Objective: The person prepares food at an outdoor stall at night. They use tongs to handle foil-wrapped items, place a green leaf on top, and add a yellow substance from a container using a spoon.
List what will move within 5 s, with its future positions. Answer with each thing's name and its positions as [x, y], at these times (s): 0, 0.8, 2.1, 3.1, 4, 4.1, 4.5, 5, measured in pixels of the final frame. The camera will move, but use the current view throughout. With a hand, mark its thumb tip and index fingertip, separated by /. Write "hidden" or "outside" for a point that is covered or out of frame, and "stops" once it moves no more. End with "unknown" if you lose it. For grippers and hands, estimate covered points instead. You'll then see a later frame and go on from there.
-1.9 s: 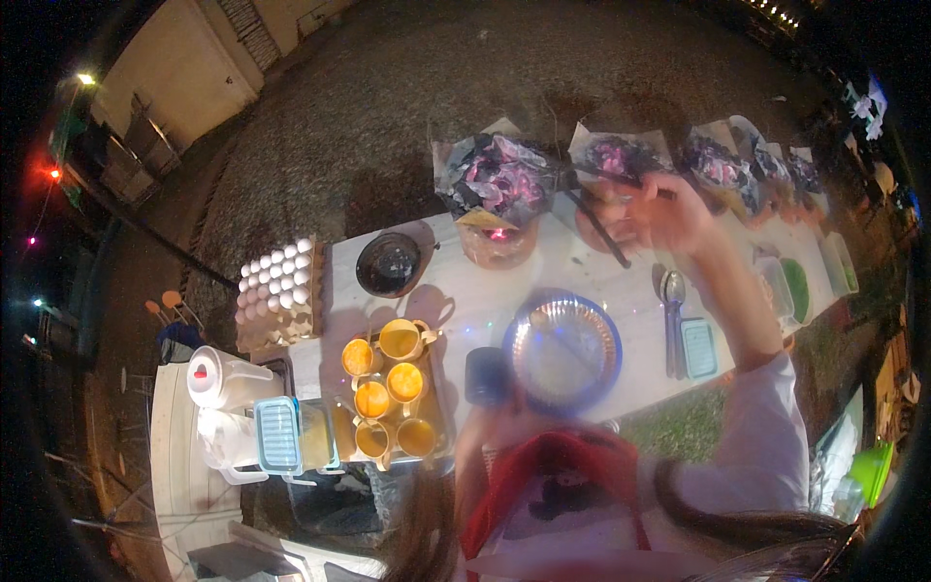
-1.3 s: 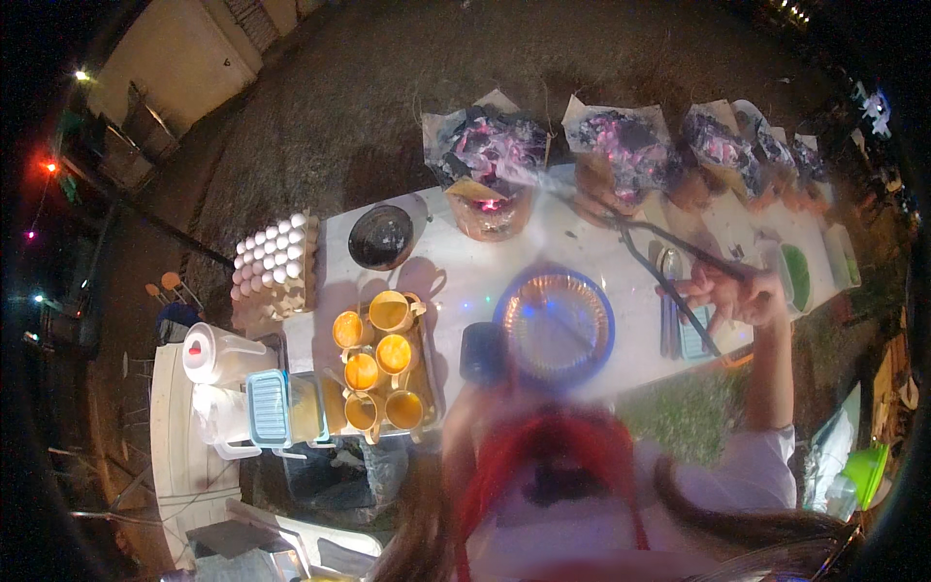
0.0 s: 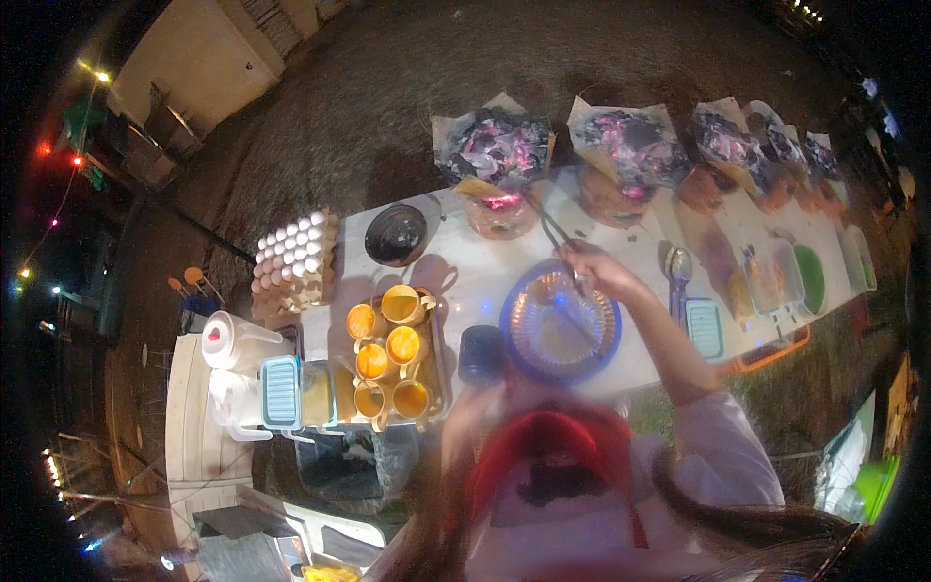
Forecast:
black metal tongs: [557, 240] [576, 217] [562, 222] [605, 243] [674, 256] [678, 282] [676, 322] [676, 324]
dark blue handheld blower: [482, 355] [487, 347] [477, 350] [490, 342] [517, 338] [517, 337] [529, 334] [544, 331]
left hand: [498, 386]/[499, 370] [504, 377]/[508, 362] [491, 377]/[491, 364] [515, 368]/[514, 354] [533, 370]/[534, 354] [535, 365]/[539, 349] [551, 365]/[550, 348] [563, 360]/[566, 355]
right hand: [573, 267]/[560, 255] [669, 281]/[625, 256] [644, 282]/[599, 258] [688, 308]/[652, 292] [722, 309]/[691, 289] [721, 331]/[694, 308] [721, 371]/[694, 349] [716, 375]/[692, 361]

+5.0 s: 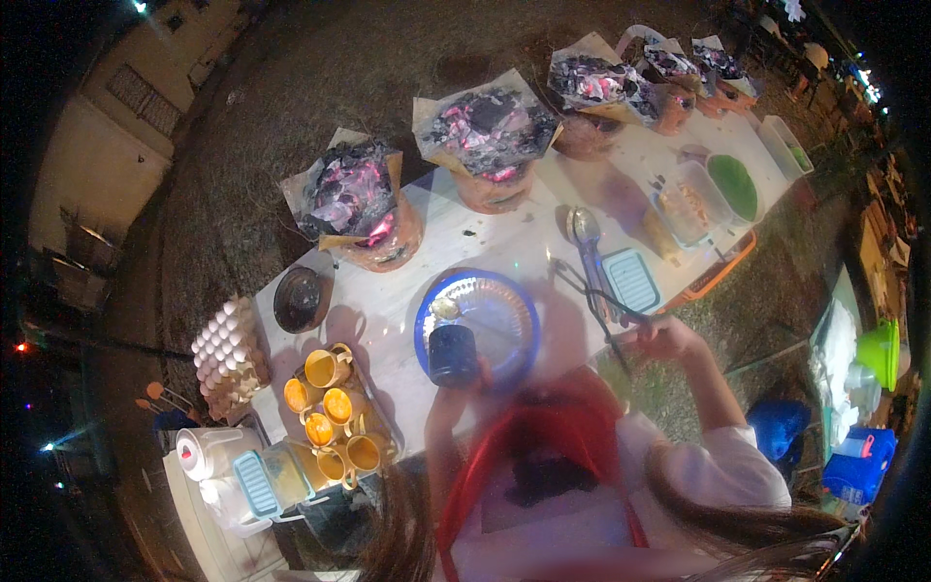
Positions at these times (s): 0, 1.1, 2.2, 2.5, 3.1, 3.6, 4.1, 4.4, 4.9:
black metal tongs: [594, 295] [511, 236] [326, 198] [331, 182] [348, 185] [323, 189] [337, 188] [367, 172] [558, 228]
dark blue handheld blower: [452, 355] [443, 371] [414, 362] [403, 366] [403, 372] [394, 374] [403, 375] [395, 377] [459, 355]
left hand: [480, 377]/[483, 369] [468, 392]/[469, 378] [434, 385]/[433, 371] [423, 387]/[424, 370] [425, 390]/[421, 372] [413, 391]/[417, 372] [424, 392]/[423, 376] [418, 396]/[419, 376] [463, 385]/[466, 365]
right hand: [654, 333]/[624, 326] [653, 275]/[580, 261] [384, 144]/[350, 161] [372, 146]/[344, 155] [376, 158]/[363, 162] [342, 142]/[318, 161] [352, 138]/[335, 158] [439, 143]/[404, 161] [650, 266]/[620, 259]

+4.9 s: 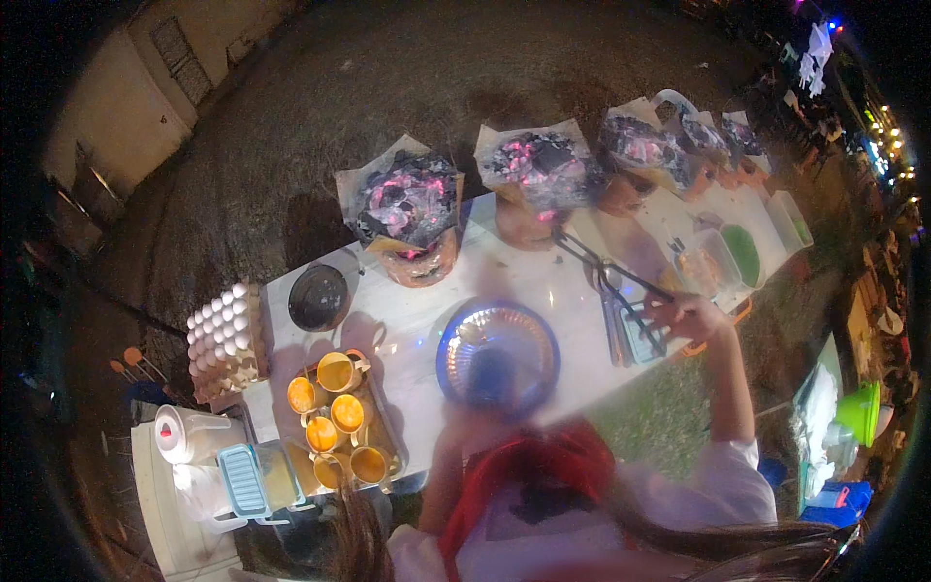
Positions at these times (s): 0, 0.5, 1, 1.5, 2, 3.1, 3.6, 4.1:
black metal tongs: [604, 272] [591, 240] [619, 271] [504, 232] [508, 273] [577, 336] stops
dark blue handheld blower: [490, 378] [502, 378] [498, 364] [476, 398] [429, 391] [513, 350] [595, 347] [594, 343]
metal tray of glowing charcoal: [403, 198] [403, 198] [403, 198] [403, 198] [403, 198] [403, 198] [392, 196] [381, 175]
left hand: [492, 407]/[493, 389] [524, 407]/[522, 388] [519, 397]/[515, 387] [503, 421]/[503, 407] [457, 415]/[455, 405] [535, 395]/[540, 381] [355, 86]/[335, 83] [323, 21]/[326, 38]
right hand: [676, 316]/[649, 307] [631, 251]/[606, 248] [688, 316]/[647, 307] [608, 254]/[545, 240] [592, 354]/[556, 330] [518, 390]/[527, 354] [587, 379]/[592, 370] [586, 369]/[593, 365]

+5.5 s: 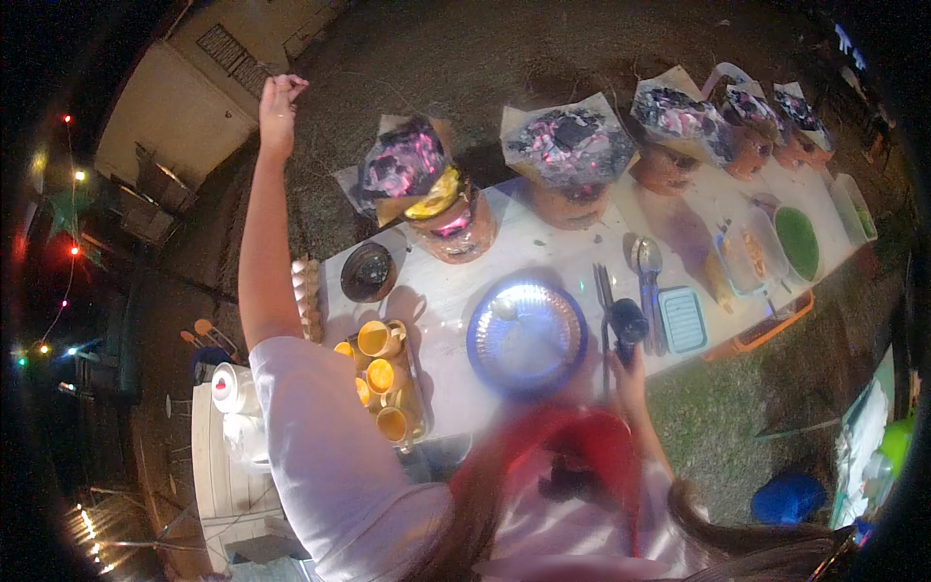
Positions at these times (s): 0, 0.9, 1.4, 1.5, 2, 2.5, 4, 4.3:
dark blue handheld blower: [627, 324] [565, 331] [575, 334] [579, 333] [593, 350] [753, 382] [896, 281] [894, 285]
metal tray of glowing charcoal: [399, 167] [360, 262] [363, 264] [363, 262] [372, 264] stops
left hand: [281, 76]/[292, 82] [281, 202]/[286, 209] [305, 211]/[303, 222] [305, 212]/[302, 221] [306, 209]/[277, 200] [731, 183]/[744, 159] [849, 218]/[848, 218] [851, 221]/[851, 222]
right hand: [609, 354]/[619, 339] [558, 364]/[564, 342] [551, 364]/[558, 349] [555, 364]/[562, 350] [572, 378]/[580, 357] [757, 408]/[727, 399] [901, 295]/[890, 281] [897, 299]/[889, 283]

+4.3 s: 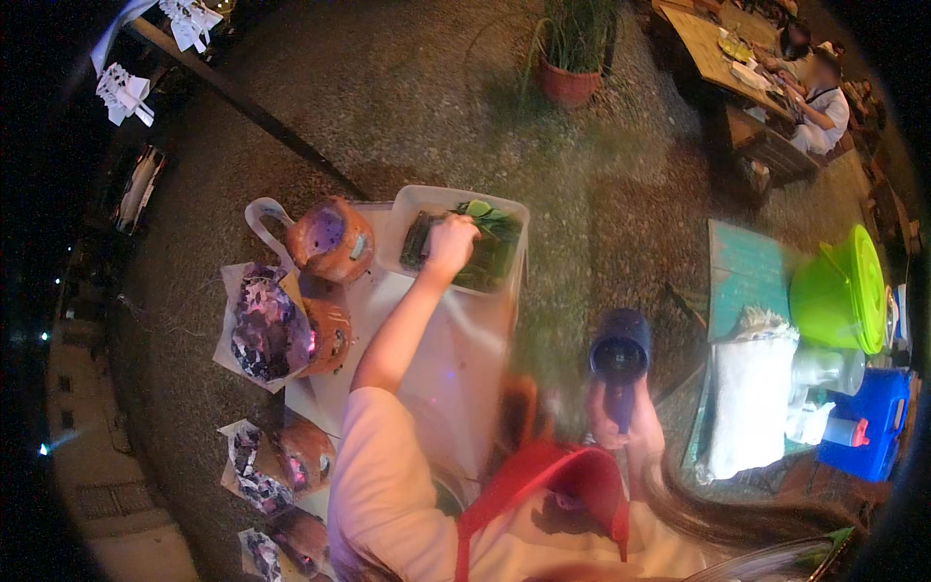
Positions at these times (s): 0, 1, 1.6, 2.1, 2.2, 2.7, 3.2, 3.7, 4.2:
dark blue handheld blower: [620, 354] [646, 396] [660, 418] [642, 472] [620, 508] outside outside outside outside
green banana leaf pieces: [468, 233] [455, 229] [426, 208] [371, 376] [372, 465] outside outside outside outside
left hand: [473, 239]/[475, 231] [477, 241]/[469, 236] [411, 190]/[405, 178] [329, 394]/[300, 356] [329, 482]/[309, 455] outside outside outside outside
right hand: [649, 367]/[593, 402] [672, 419]/[610, 445] [684, 435]/[625, 461] [667, 475]/[619, 511] [648, 506]/[607, 543] outside outside outside outside

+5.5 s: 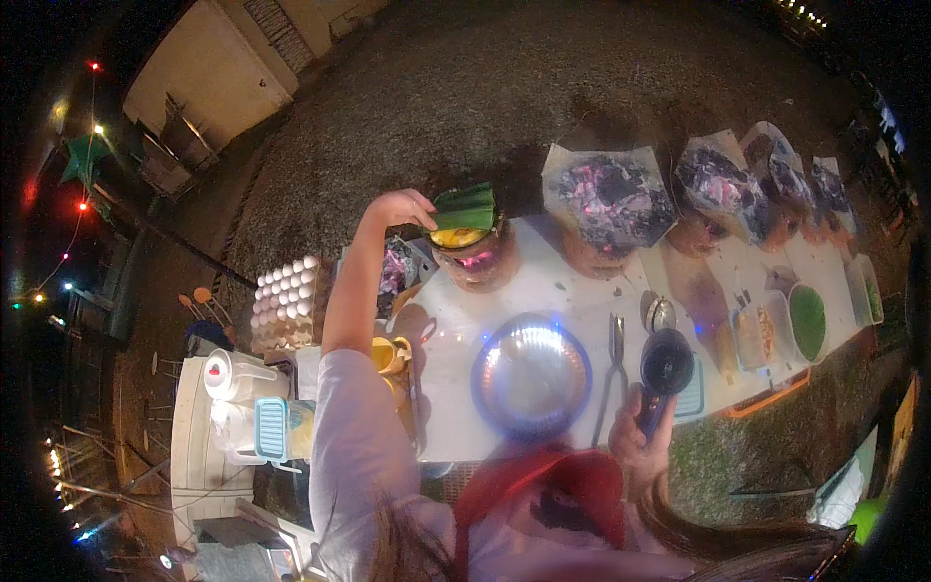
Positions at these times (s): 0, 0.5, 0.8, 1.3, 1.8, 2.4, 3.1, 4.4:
dark blue handheld blower: [666, 365] [672, 367] [673, 371] [636, 370] [641, 377] [654, 379] [659, 386] [663, 380]
green banana leaf pieces: [464, 208] [462, 217] [475, 217] [468, 229] [464, 214] [464, 208] [461, 217] [461, 217]
left hand: [435, 227]/[435, 215] [434, 237]/[432, 224] [465, 244]/[467, 214] [341, 210]/[298, 190] [473, 240]/[472, 225] [468, 229]/[467, 210] [540, 312]/[533, 301] [349, 182]/[315, 174]
right hand: [675, 386]/[637, 407] [681, 388]/[642, 408] [683, 392]/[644, 413] [642, 395]/[619, 399] [642, 402]/[622, 404] [655, 405]/[632, 407] [659, 411]/[634, 408] [665, 407]/[635, 405]

